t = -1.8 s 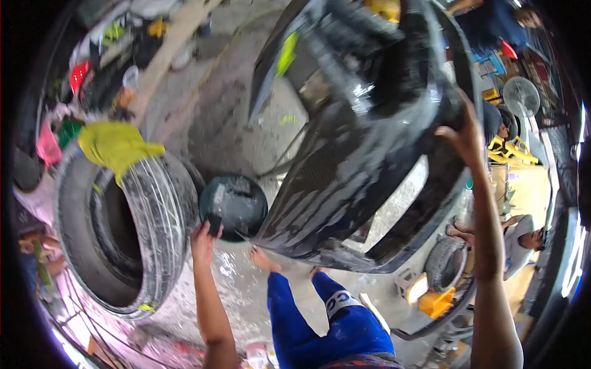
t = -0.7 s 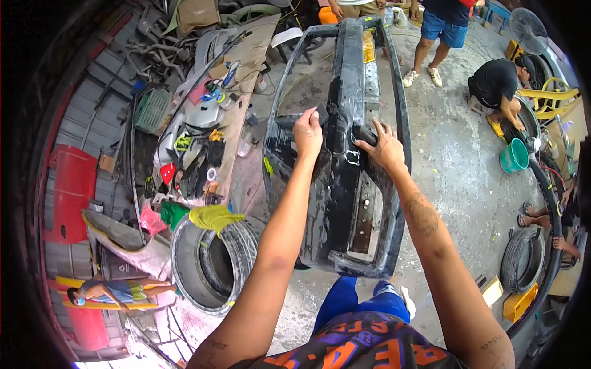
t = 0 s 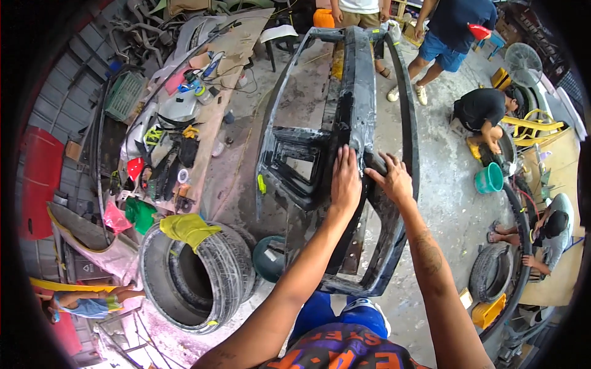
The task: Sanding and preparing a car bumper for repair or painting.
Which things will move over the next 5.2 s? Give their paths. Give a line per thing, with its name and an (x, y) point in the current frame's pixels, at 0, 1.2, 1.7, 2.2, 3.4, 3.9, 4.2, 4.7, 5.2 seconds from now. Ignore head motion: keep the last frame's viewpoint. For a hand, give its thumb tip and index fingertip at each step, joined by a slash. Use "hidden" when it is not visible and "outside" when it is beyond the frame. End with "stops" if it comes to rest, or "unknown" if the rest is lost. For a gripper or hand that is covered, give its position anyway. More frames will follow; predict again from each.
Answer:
left hand: (353, 169)/(351, 148) (348, 160)/(344, 144) (347, 151)/(343, 136) (344, 161)/(342, 144) (359, 155)/(354, 140) (352, 116)/(344, 101) (358, 123)/(351, 105) (354, 167)/(353, 149) (345, 141)/(352, 126)
right hand: (367, 172)/(384, 153) (397, 152)/(414, 127) (400, 150)/(416, 124) (398, 150)/(413, 125) (410, 156)/(424, 131) (404, 154)/(415, 127) (408, 155)/(421, 127) (405, 158)/(416, 129) (400, 160)/(413, 130)

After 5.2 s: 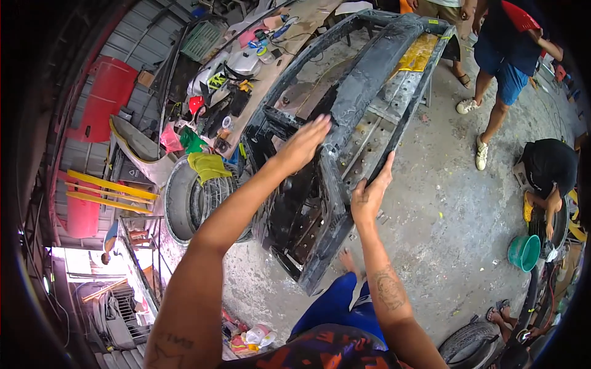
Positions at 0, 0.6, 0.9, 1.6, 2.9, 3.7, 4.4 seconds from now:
small dark sandpaper block: hidden (355, 80) (340, 85) (356, 84) hidden hidden (275, 165)
left hand: (318, 138)/(330, 125) (356, 98)/(358, 86) (340, 97)/(339, 85) (355, 105)/(354, 88) (349, 115)/(348, 96) (352, 96)/(353, 80) (263, 170)/(267, 166)
right hand: (370, 181)/(398, 152) (380, 187)/(406, 159) (370, 183)/(399, 157) (378, 62)/(405, 75) (400, 70)/(404, 77) (391, 68)/(401, 76) (389, 68)/(397, 78)

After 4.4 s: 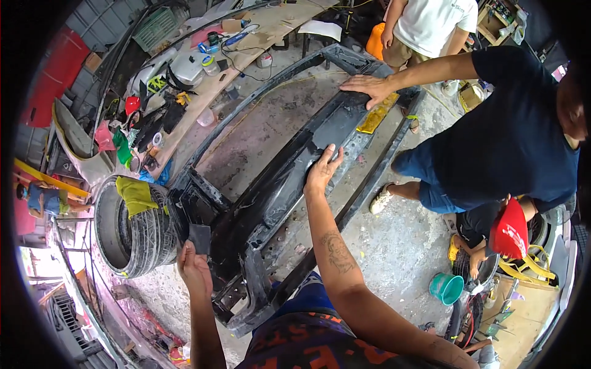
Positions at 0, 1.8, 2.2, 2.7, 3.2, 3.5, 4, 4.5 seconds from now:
small dark sandpaper block: (199, 239) (233, 299) (234, 300) (231, 302) (231, 304) (210, 285) (224, 296) (203, 316)
left hand: (187, 246)/(191, 239) (230, 300)/(234, 298) (224, 302)/(230, 301) (223, 302)/(228, 299) (223, 302)/(227, 299) (200, 288)/(209, 281) (217, 296)/(220, 290) (198, 318)/(201, 311)
right hand: (335, 145)/(341, 148) (284, 199)/(259, 187) (323, 152)/(327, 146) (334, 141)/(341, 144) (335, 140)/(342, 144) (333, 139)/(341, 142) (310, 148)/(331, 139) (246, 270)/(253, 249)

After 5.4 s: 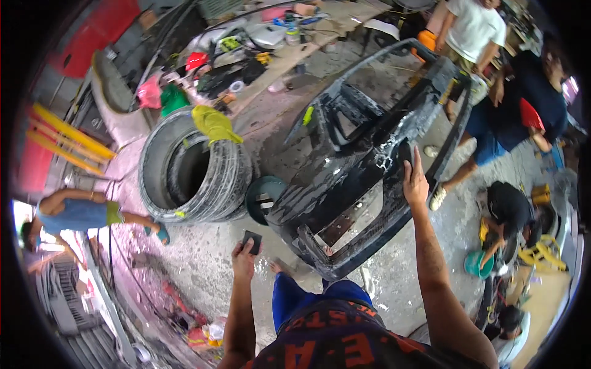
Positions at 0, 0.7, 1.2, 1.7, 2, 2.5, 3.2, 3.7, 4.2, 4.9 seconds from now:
small dark sandpaper block: (251, 243) (266, 203) (264, 204) (261, 206) (319, 246) (258, 261) (237, 256) (237, 263) stops
left hand: (251, 240)/(250, 239) (261, 199)/(262, 197) (264, 219)/(266, 213) (259, 202)/(262, 200) (313, 244)/(318, 242) (259, 259)/(262, 257) (236, 255)/(240, 255) (237, 261)/(239, 261) stops
right hand: (406, 163)/(416, 148) (424, 167)/(435, 162) (469, 181)/(470, 167) (393, 174)/(402, 165) (316, 247)/(326, 236) (297, 273)/(302, 253) (328, 238)/(329, 233) (324, 234)/(325, 231) stops

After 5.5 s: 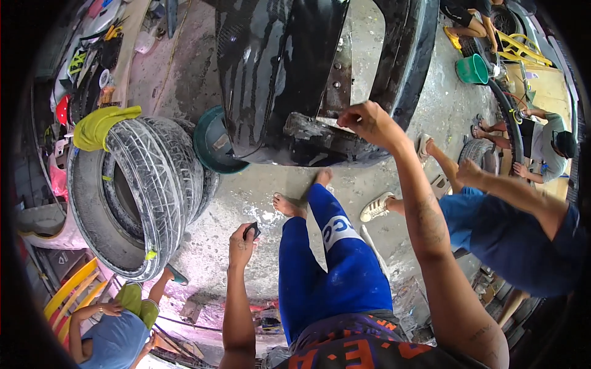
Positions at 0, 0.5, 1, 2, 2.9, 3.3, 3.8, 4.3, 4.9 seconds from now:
small dark sandpaper block: (251, 232) (258, 232) (267, 217) (258, 209) (259, 257) (305, 132) (323, 114) (321, 190) (305, 221)
left hand: (253, 228)/(255, 224) (259, 228)/(260, 227) (268, 214)/(268, 213) (257, 207)/(258, 203) (272, 256)/(265, 255) (306, 128)/(296, 127) (319, 106)/(314, 108) (317, 155)/(312, 154) (299, 222)/(299, 218)
right hand: (350, 123)/(341, 118) (343, 151)/(330, 126) (332, 148)/(322, 124) (374, 158)/(368, 138) (409, 207)/(409, 211) (434, 162)/(430, 164) (453, 123)/(448, 122) (310, 64)/(310, 60) (328, 56)/(335, 53)

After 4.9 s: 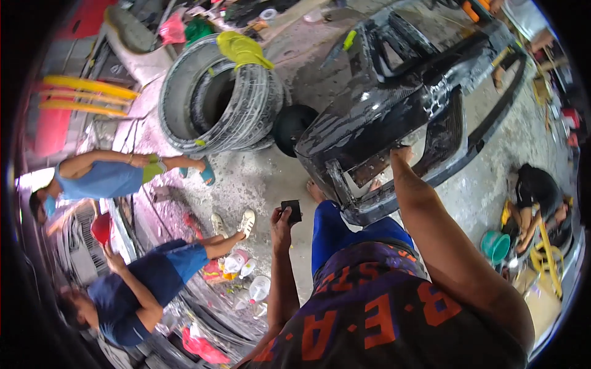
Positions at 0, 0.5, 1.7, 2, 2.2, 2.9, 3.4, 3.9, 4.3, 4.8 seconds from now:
small dark sandpaper block: (291, 211) (269, 186) (269, 183) (272, 182) (274, 181) (273, 184) (278, 177) (414, 134) hidden hidden
left hand: (288, 208)/(289, 207) (269, 182)/(270, 183) (271, 179)/(270, 180) (274, 178)/(273, 178) (274, 178)/(274, 178) (273, 180)/(272, 181) (280, 172)/(280, 172) (428, 124)/(448, 100) (423, 107)/(456, 104) (422, 96)/(457, 99)
right hand: (392, 146)/(398, 147) (394, 149)/(396, 150) (342, 174)/(344, 177) (344, 174)/(345, 177) (343, 174)/(342, 176) (341, 171)/(341, 174) (341, 182)/(345, 181) (378, 226)/(383, 221) (417, 228)/(419, 223) (424, 224)/(426, 220)

